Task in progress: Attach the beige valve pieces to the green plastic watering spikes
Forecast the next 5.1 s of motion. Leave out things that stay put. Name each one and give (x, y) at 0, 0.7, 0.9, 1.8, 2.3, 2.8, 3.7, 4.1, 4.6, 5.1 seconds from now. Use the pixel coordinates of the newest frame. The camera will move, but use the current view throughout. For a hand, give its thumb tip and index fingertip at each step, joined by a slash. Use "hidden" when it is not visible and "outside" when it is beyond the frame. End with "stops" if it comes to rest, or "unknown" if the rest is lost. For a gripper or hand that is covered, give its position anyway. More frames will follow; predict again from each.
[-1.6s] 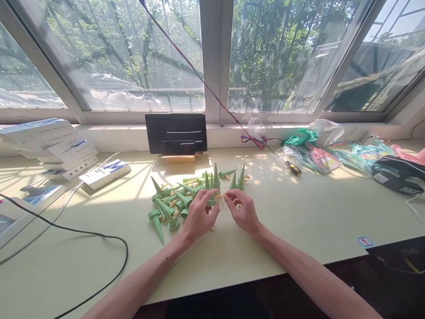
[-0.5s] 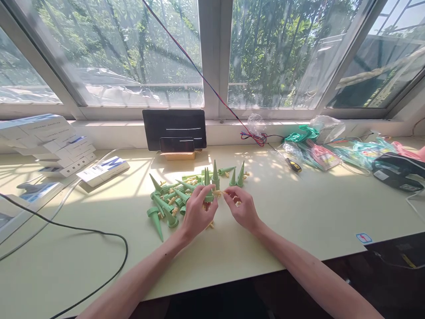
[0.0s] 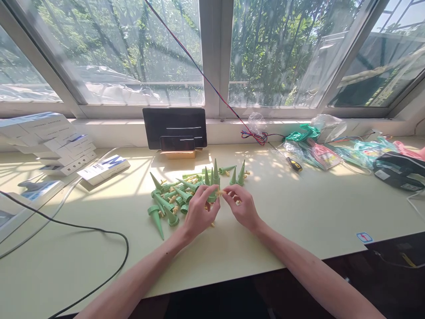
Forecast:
right hand: (225, 194)/(223, 194) (224, 195)/(222, 195) (224, 195)/(223, 196) (225, 193)/(228, 204) (225, 192)/(227, 204) (221, 199)/(220, 198) (224, 194)/(228, 209) (223, 195)/(225, 203) (221, 198)/(226, 207) (222, 196)/(227, 208)

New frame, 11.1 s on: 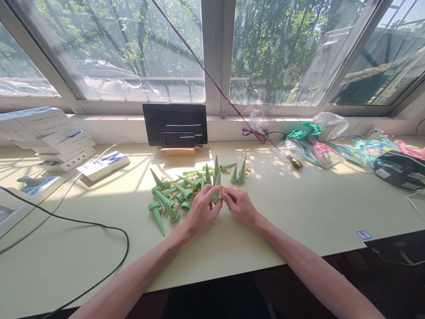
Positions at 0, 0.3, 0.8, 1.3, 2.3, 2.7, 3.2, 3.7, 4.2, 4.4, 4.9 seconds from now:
left hand: (220, 199)/(226, 189) (221, 200)/(227, 190) (222, 199)/(226, 188) (224, 194)/(219, 182) (226, 199)/(228, 193) (227, 201)/(228, 193) (227, 199)/(228, 198) (226, 199)/(230, 198) (226, 202)/(223, 205) stops

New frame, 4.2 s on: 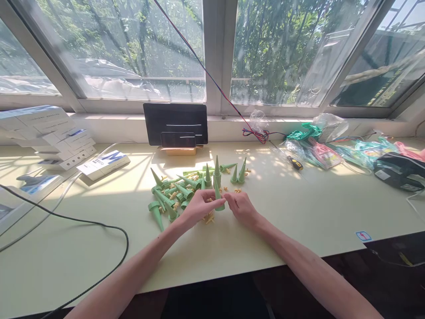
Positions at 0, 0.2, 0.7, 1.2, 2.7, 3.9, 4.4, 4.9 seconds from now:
green plastic watering spike: (218, 196) (218, 196) (219, 195) (220, 198) (222, 204) (223, 206) (225, 208) (226, 208)
left hand: (227, 202)/(223, 205) (227, 202)/(222, 205) (228, 202)/(224, 204) (226, 201)/(224, 205) (219, 204)/(229, 203) (224, 207)/(231, 207) stops

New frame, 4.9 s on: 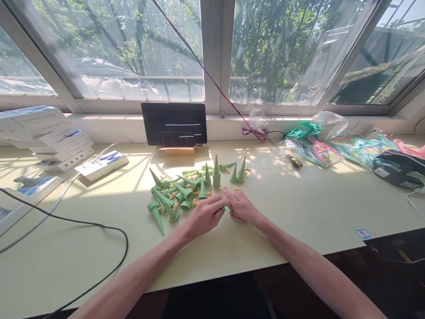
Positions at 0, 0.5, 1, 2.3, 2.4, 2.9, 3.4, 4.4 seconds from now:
green plastic watering spike: (226, 207) (224, 205) (222, 203) (212, 191) (215, 192) (222, 199) (229, 196) (187, 221)
left hand: (219, 206)/(231, 207) (223, 205)/(231, 205) (225, 204)/(231, 202) (219, 191)/(219, 191) (220, 193)/(221, 194) (224, 200)/(227, 197) (242, 236)/(234, 241) (247, 247)/(239, 250)
right hand: (223, 189)/(235, 209) (224, 188)/(236, 210) (225, 186)/(236, 210) (227, 190)/(226, 189) (226, 191)/(226, 187) (230, 189)/(229, 194) (239, 186)/(236, 192) (181, 210)/(188, 220)

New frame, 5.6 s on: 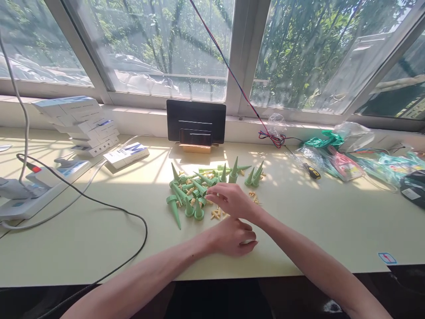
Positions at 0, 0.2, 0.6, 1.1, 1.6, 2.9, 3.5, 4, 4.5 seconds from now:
green plastic watering spike: (233, 174) (233, 174) (233, 174) (233, 174) (234, 174) (247, 157) (243, 177) (233, 193) (223, 184)
left hand: (253, 241)/(244, 246) (253, 240)/(242, 244) (251, 236)/(239, 241) (250, 233)/(239, 240) (250, 233)/(239, 240) (249, 232)/(239, 239) (237, 200)/(238, 202) (230, 190)/(231, 189) (226, 187)/(223, 191)
right hand: (208, 196)/(209, 199) (238, 177)/(233, 182) (236, 177)/(239, 168) (231, 178)/(232, 171) (232, 178)/(233, 172) (243, 166)/(243, 159) (241, 192)/(240, 184) (232, 198)/(228, 191) (240, 188)/(238, 185)

